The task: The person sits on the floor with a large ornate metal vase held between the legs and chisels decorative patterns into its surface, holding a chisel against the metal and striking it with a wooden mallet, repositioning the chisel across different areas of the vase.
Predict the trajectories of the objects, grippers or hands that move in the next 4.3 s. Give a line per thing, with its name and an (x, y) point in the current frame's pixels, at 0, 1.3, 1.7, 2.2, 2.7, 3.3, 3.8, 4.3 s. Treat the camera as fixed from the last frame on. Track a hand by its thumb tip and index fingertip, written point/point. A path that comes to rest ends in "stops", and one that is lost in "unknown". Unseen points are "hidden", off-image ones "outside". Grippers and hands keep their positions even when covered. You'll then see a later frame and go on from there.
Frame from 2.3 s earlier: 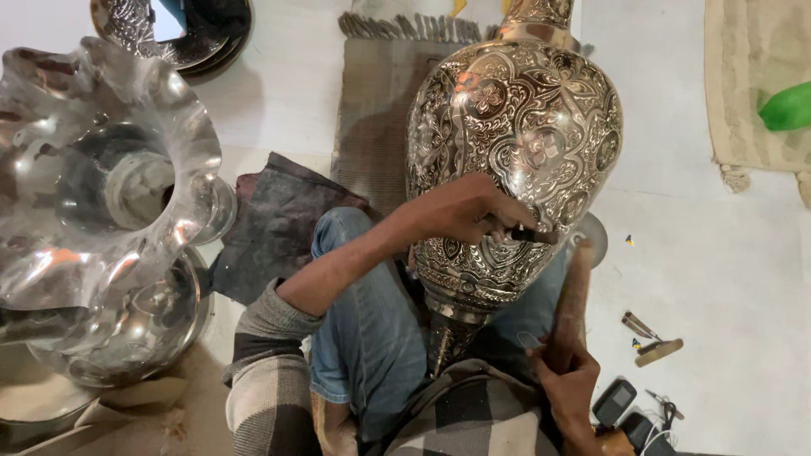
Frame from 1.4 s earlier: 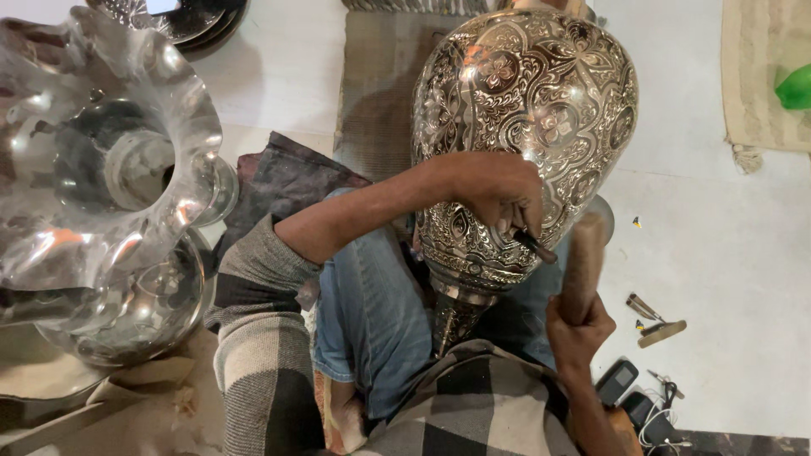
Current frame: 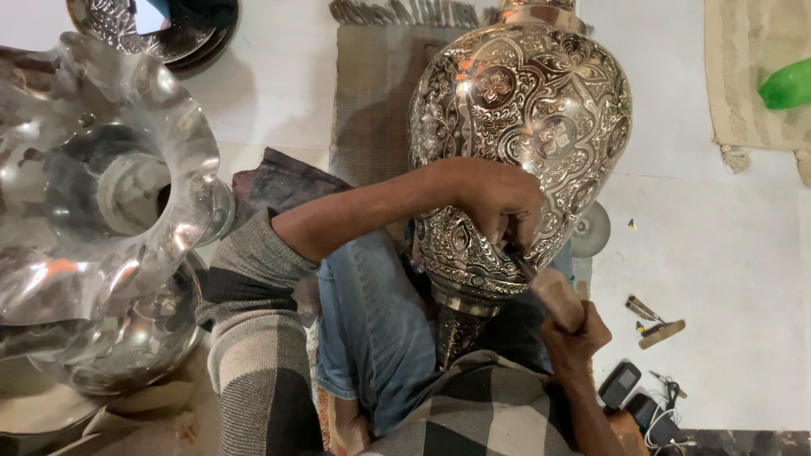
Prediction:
small dark metal chisel: (521, 262) (335, 275) (333, 274) (325, 302) (330, 297) (384, 65) (409, 68) hidden
wooden stick mallet: (561, 304) (577, 270) (613, 254) (614, 231) (613, 224) (639, 152) (646, 158) (686, 151)
left hand: (497, 244)/(514, 255) (342, 275)/(337, 270) (344, 281)/(348, 285) (332, 310)/(341, 309) (335, 311)/(343, 306) (399, 75)/(396, 71) (418, 55)/(430, 67) (416, 74)/(444, 73)
right hand: (559, 308)/(567, 313) (538, 307)/(542, 298) (575, 279)/(573, 259) (584, 250)/(573, 229) (587, 243)/(573, 223) (664, 139)/(636, 99) (671, 146)/(658, 111) (692, 146)/(664, 98)

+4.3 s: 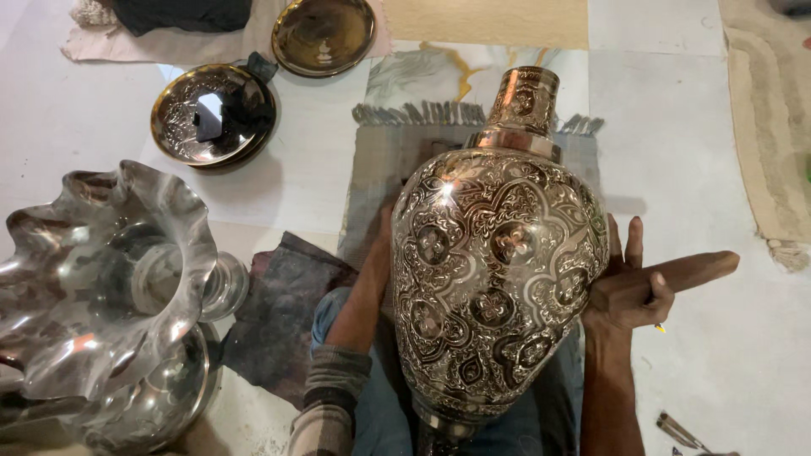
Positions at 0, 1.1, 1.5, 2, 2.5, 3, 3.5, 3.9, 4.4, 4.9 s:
large engraved metal vase: (494, 269) (497, 268) (500, 268) (505, 287) stops
small dark metal chisel: hidden (383, 200) (383, 212) (270, 193) (576, 252) (591, 283) (591, 284) (592, 306) (585, 310) (580, 311)
wooden stick mallet: (661, 279) (639, 275) (652, 279) (655, 369) (612, 360) (604, 357) (640, 310) (625, 321) (665, 353) (611, 326)
left hand: (400, 183)/(428, 181) (385, 190)/(408, 197) (385, 194)/(406, 199) (306, 204)/(301, 190) (542, 268)/(583, 231) (553, 279)/(614, 274) (549, 281)/(607, 279) (553, 292)/(608, 301) (543, 292)/(592, 307) (543, 291)/(590, 306)
right hand: (665, 276)/(636, 221) (676, 265)/(652, 226) (665, 271)/(641, 236) (590, 383)/(596, 370) (561, 404)/(574, 388) (562, 404)/(575, 388) (626, 368)/(645, 356) (592, 362)/(615, 356) (577, 362)/(592, 358) (582, 360)/(604, 358)

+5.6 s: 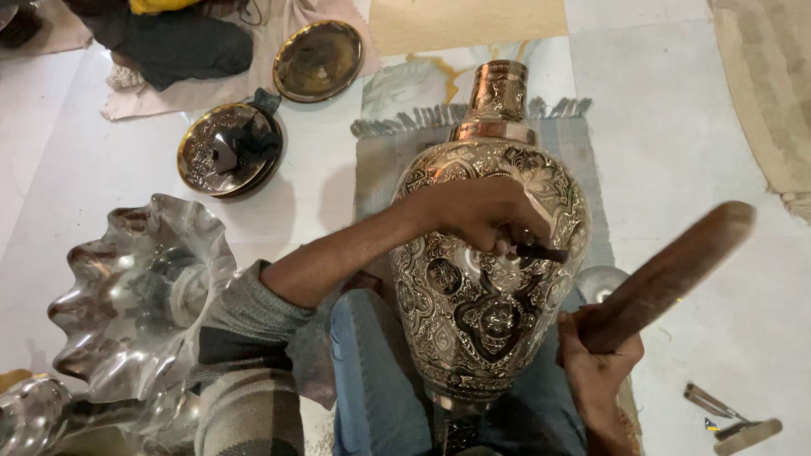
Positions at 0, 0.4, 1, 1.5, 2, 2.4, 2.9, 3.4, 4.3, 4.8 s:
small dark metal chisel: (537, 252) (536, 248) (528, 231) (520, 225) (506, 219) (502, 215) (495, 214) (475, 216) (454, 226) (446, 228)
wooden stick mallet: (661, 281) (629, 256) (600, 220) (625, 180) (548, 197) (541, 185) (541, 160) (500, 167) (454, 200) (424, 167)
left hand: (501, 251)/(541, 252) (497, 244)/(533, 243) (490, 239)/(531, 222) (479, 242)/(519, 219) (478, 236)/(509, 215) (467, 230)/(503, 213) (461, 227)/(489, 209) (461, 233)/(473, 213) (447, 244)/(455, 220) (451, 246)/(448, 221)
right hand: (569, 313)/(582, 311) (574, 303)/(591, 298) (590, 281)/(607, 270) (594, 270)/(606, 256) (595, 265)/(602, 239) (587, 261)/(600, 235) (589, 246)/(596, 219) (581, 240)/(586, 206) (526, 234)/(524, 190) (526, 223)/(511, 175)

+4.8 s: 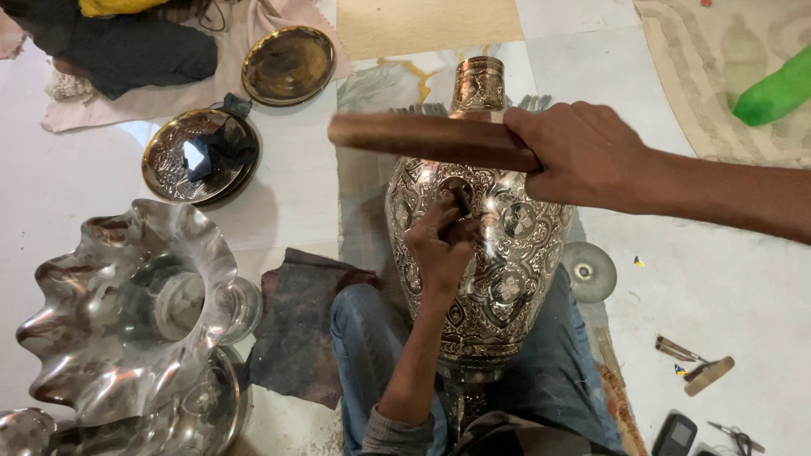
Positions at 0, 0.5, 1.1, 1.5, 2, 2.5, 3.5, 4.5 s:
small dark metal chisel: (461, 203) (460, 213) (456, 227) (457, 236) (454, 244) (460, 244) (483, 215) (484, 217)
wooden stick mallet: (450, 142) (481, 179) (470, 188) (458, 200) (432, 215) (469, 205) (498, 164) (505, 183)
left hand: (467, 219)/(463, 195) (465, 225)/(458, 203) (466, 230)/(457, 210) (471, 239)/(463, 221) (470, 238)/(460, 222) (472, 238)/(462, 219) (480, 230)/(485, 206) (479, 234)/(482, 209)
right hand: (547, 183)/(529, 143) (541, 203)/(514, 159) (534, 199)/(507, 164) (519, 209)/(505, 175) (506, 215)/(490, 182) (520, 214)/(509, 188) (588, 232)/(582, 192) (599, 230)/(590, 201)

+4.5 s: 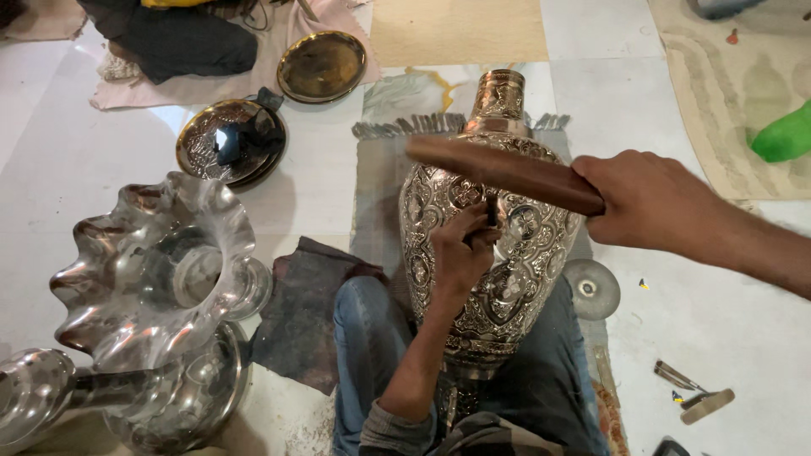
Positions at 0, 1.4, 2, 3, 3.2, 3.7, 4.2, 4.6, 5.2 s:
small dark metal chisel: (490, 212) (486, 224) (486, 229) (484, 246) (482, 251) (482, 254) (485, 258) (461, 231) (545, 229)
wooden stick mallet: (512, 176) (482, 187) (479, 197) (485, 212) (483, 218) (451, 218) (481, 227) (532, 191) (575, 320)
left hand: (485, 228)/(490, 204) (488, 232)/(486, 214) (491, 239)/(488, 221) (488, 247)/(486, 227) (490, 247)/(490, 229) (490, 246)/(490, 228) (491, 252)/(491, 234) (486, 241)/(480, 228) (521, 240)/(548, 219)
right hand: (595, 225)/(589, 199) (569, 227)/(554, 187) (561, 232)/(548, 190) (555, 244)/(523, 191) (553, 240)/(523, 196) (546, 243)/(514, 196) (559, 256)/(531, 206) (554, 267)/(562, 247) (556, 374)/(572, 362)

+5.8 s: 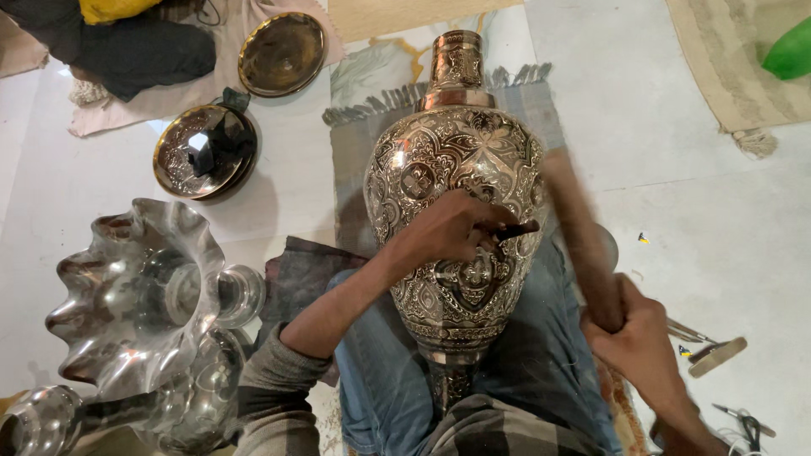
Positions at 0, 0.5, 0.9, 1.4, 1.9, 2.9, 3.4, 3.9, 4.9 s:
small dark metal chisel: (514, 231) (517, 239) (516, 241) (511, 242) (505, 240) (486, 240) (468, 239) (475, 246) (488, 260)
wooden stick mallet: (584, 247) (601, 244) (592, 245) (557, 246) (611, 226) (528, 226) (535, 183) (529, 240) (547, 272)
left hand: (484, 240)/(520, 224) (482, 244)/(522, 233) (480, 245)/(516, 236) (472, 249)/(509, 237) (466, 244)/(503, 237) (460, 252)/(486, 235) (445, 249)/(470, 231) (452, 255)/(482, 235) (454, 261)/(491, 255)
right hand: (585, 316)/(600, 303) (562, 310)/(578, 296) (558, 312)/(573, 294) (557, 308)/(571, 291) (560, 306)/(572, 284) (560, 285)/(570, 258) (559, 275)/(569, 253) (564, 299)/(578, 276) (544, 318)/(558, 305)

